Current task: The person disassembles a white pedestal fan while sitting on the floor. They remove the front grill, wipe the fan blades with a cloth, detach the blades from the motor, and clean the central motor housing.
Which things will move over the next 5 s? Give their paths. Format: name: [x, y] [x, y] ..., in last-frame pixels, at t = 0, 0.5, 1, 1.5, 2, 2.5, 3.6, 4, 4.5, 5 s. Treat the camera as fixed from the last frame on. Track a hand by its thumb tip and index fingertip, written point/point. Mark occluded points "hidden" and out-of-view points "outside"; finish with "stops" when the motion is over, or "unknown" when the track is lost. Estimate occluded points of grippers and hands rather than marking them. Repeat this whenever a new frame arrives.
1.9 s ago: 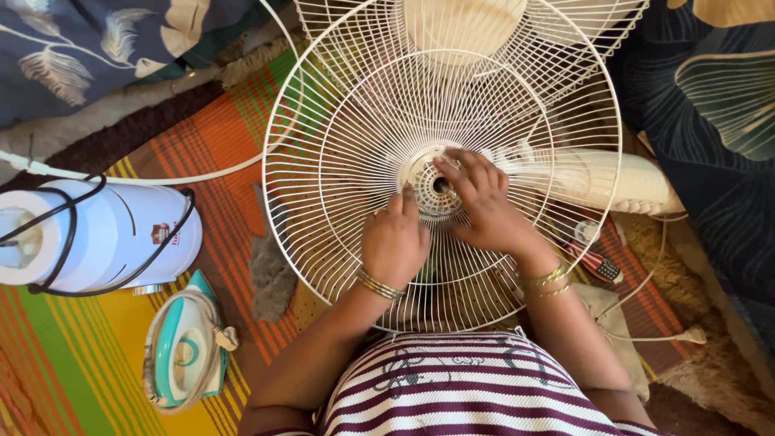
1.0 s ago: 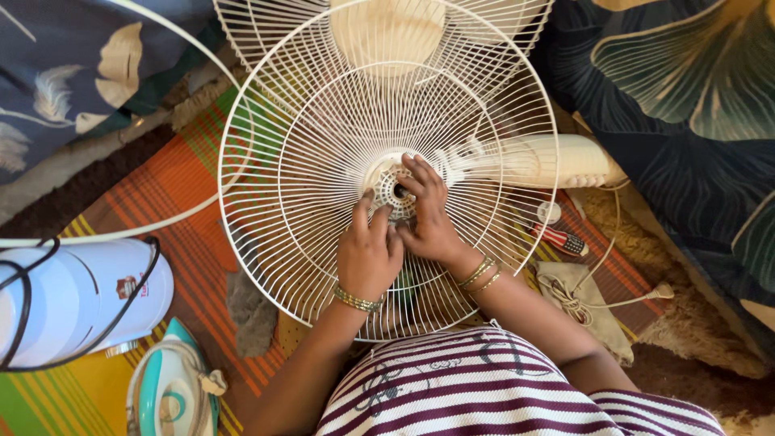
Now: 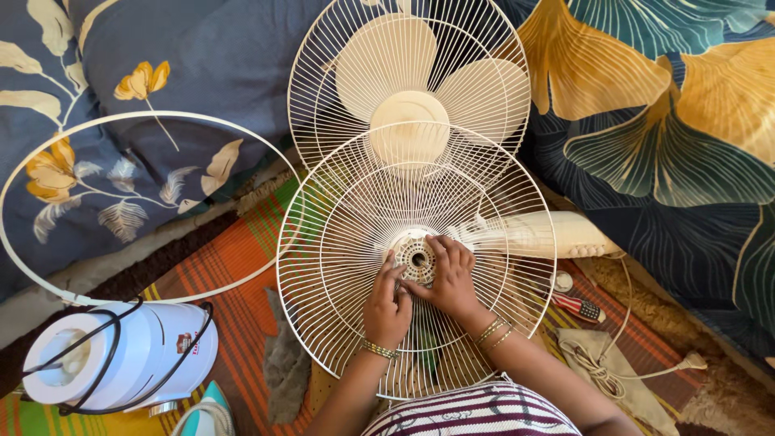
left hand: [399, 287]/[401, 267] [406, 292]/[405, 279] [410, 296]/[403, 285] [412, 297]/[402, 260] [411, 293]/[401, 269] [409, 294]/[400, 268] [413, 292]/[408, 286] [411, 287]/[399, 261] [429, 300]/[414, 281] [425, 294]/[416, 288]
right hand: [404, 282]/[430, 237] [413, 287]/[419, 246] [426, 285]/[411, 247] [411, 290]/[427, 236] [417, 288]/[421, 249] [411, 290]/[435, 236] [424, 288]/[401, 245] [411, 288]/[424, 239] [420, 281]/[410, 236] [412, 282]/[413, 240]

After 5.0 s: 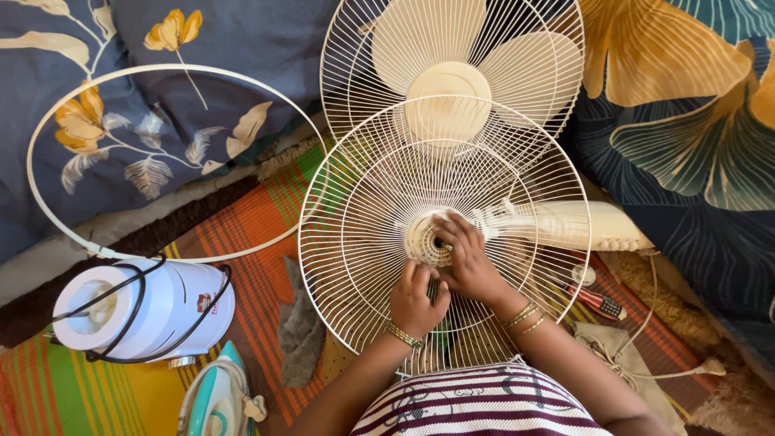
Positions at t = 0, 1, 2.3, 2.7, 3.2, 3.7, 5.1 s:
round white plastic lock nut: [436, 242] [441, 238] [455, 235] [447, 238] [650, 267] [586, 280] [582, 286]
left hand: [442, 283]/[433, 275] [426, 270]/[421, 253] [423, 263]/[415, 237] [418, 268]/[413, 238] [410, 267]/[407, 241] [409, 271]/[412, 253] [347, 209]/[345, 201]
right hand: [430, 270]/[436, 227] [465, 254]/[446, 216] [438, 265]/[462, 211] [442, 274]/[471, 213] [606, 281]/[701, 274] [562, 293]/[613, 279] [556, 310]/[543, 277]

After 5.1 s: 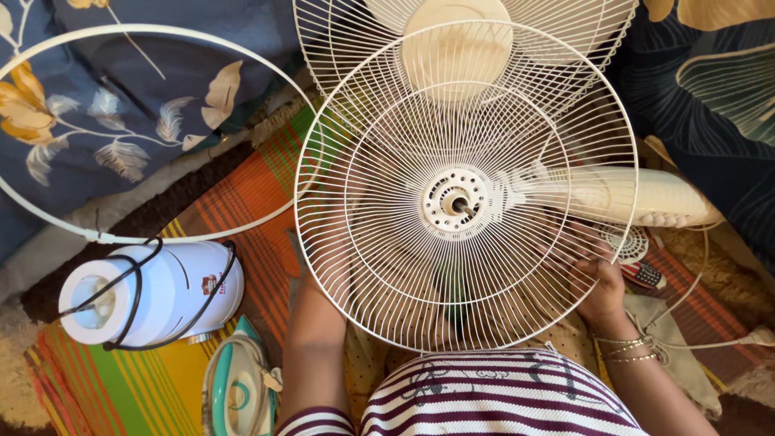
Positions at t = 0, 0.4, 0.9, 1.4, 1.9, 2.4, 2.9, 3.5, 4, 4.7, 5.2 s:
white wire rear fan grill: [460, 199] [462, 193] [456, 191] [454, 197] [454, 202] [458, 204] [463, 200] [470, 207] [457, 191] [494, 102] [486, 128]
white fan motor and stand body: [579, 193] [579, 193] [579, 193] [579, 193] [579, 193] [579, 193] [579, 193] [579, 193] [579, 193] [533, 162] [532, 166]
left hand: [356, 168]/[354, 159] [347, 129]/[349, 124] [333, 126]/[346, 121] [346, 173]/[375, 156] [333, 194]/[371, 170] [325, 232]/[369, 206] [330, 226]/[375, 200] [342, 228]/[390, 205] [313, 196]/[364, 159] [494, 282]/[475, 229] [467, 272]/[479, 259]
right hand: [588, 266]/[575, 230] [580, 270]/[579, 263] [575, 264]/[574, 256] [574, 255]/[564, 222] [595, 268]/[567, 228] [585, 270]/[567, 233] [583, 274]/[570, 236] [582, 290]/[584, 281] [616, 282]/[596, 244] [620, 287]/[640, 212] [622, 290]/[632, 222]

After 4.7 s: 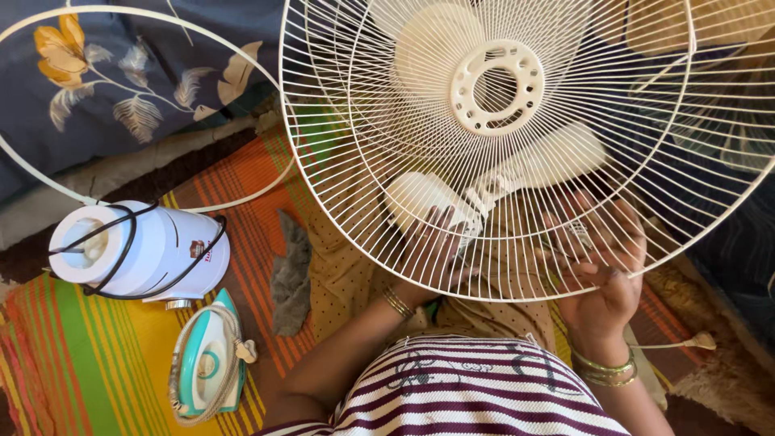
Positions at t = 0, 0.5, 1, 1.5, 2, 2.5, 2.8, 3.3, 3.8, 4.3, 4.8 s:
white wire rear fan grill: [498, 87] [487, 111] [553, 67] [560, 53] [399, 163] [364, 204] [415, 80] [435, 77] [446, 79] [438, 78] [438, 78]
white fan motor and stand body: [524, 167] [523, 177] [545, 265] [548, 257] [565, 252] [565, 252] [565, 252] [565, 252] [565, 252] [561, 243] [552, 232]
left hand: [478, 271]/[466, 219] [452, 267]/[465, 256] [436, 306]/[442, 307] [397, 241]/[418, 228] [157, 170]/[235, 122] [136, 246]/[166, 197] [267, 192]/[261, 133] [332, 168]/[328, 143] [341, 150]/[318, 121] [380, 202]/[376, 170] [408, 300]/[422, 228]
right hand: [594, 268]/[616, 201] [595, 269]/[609, 210] [658, 252]/[671, 207] [672, 237]/[686, 192] [541, 222]/[572, 206] [550, 272]/[556, 259] [549, 176]/[566, 166] [546, 159]/[549, 124] [513, 170]/[531, 121] [559, 263]/[567, 223] [529, 244]/[523, 212]

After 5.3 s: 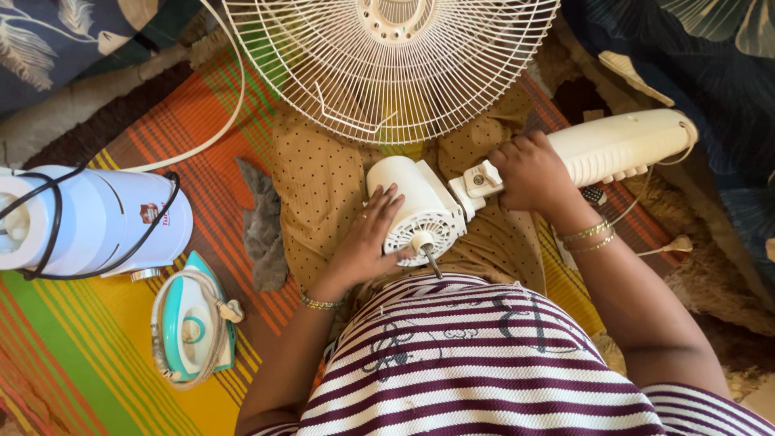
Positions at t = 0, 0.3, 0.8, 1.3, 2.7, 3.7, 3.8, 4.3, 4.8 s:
white fan motor and stand body: [541, 167] [542, 169] [546, 184] [543, 185] [527, 162] stops
left hand: [411, 261]/[400, 195] [385, 197]/[383, 166] [381, 142]/[384, 129] [374, 150]/[389, 132] [378, 163]/[384, 146] [375, 166]/[383, 157] [374, 168]/[383, 164] [380, 179]/[387, 167] [410, 196]/[410, 185]
right hand: [508, 194]/[500, 162] [502, 190]/[503, 168] [492, 192]/[502, 135] [486, 179]/[480, 151] [476, 168]/[463, 144] [475, 169]/[462, 143] [469, 168]/[461, 143] [464, 169]/[459, 144] [463, 168]/[458, 144]

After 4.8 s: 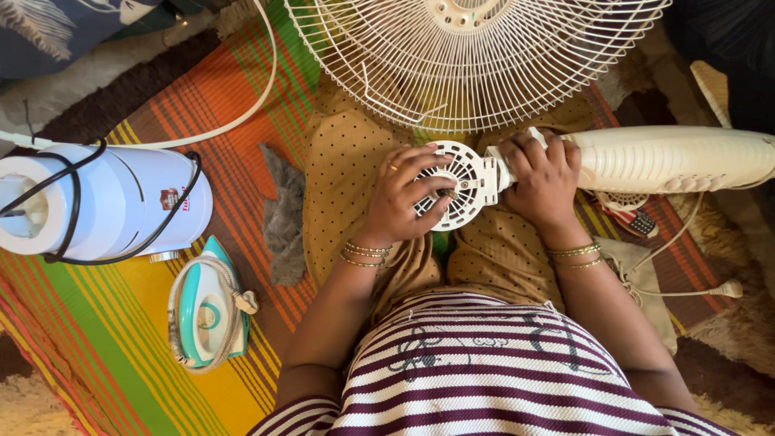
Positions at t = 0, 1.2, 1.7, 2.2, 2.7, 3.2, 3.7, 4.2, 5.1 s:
left hand: [451, 200]/[451, 187] [441, 192]/[435, 187] [439, 194]/[431, 190] [441, 192]/[433, 186] [441, 193]/[435, 189] [448, 203]/[442, 200] [446, 201]/[438, 197] [450, 208]/[442, 202] [431, 193]/[430, 159]
right hand: [506, 168]/[506, 141] [508, 168]/[504, 143] [525, 169]/[509, 129] [474, 194]/[474, 185] [460, 197]/[462, 187] [467, 200]/[466, 195] [459, 200]/[461, 193] [464, 199]/[465, 198] [442, 205]/[459, 196]

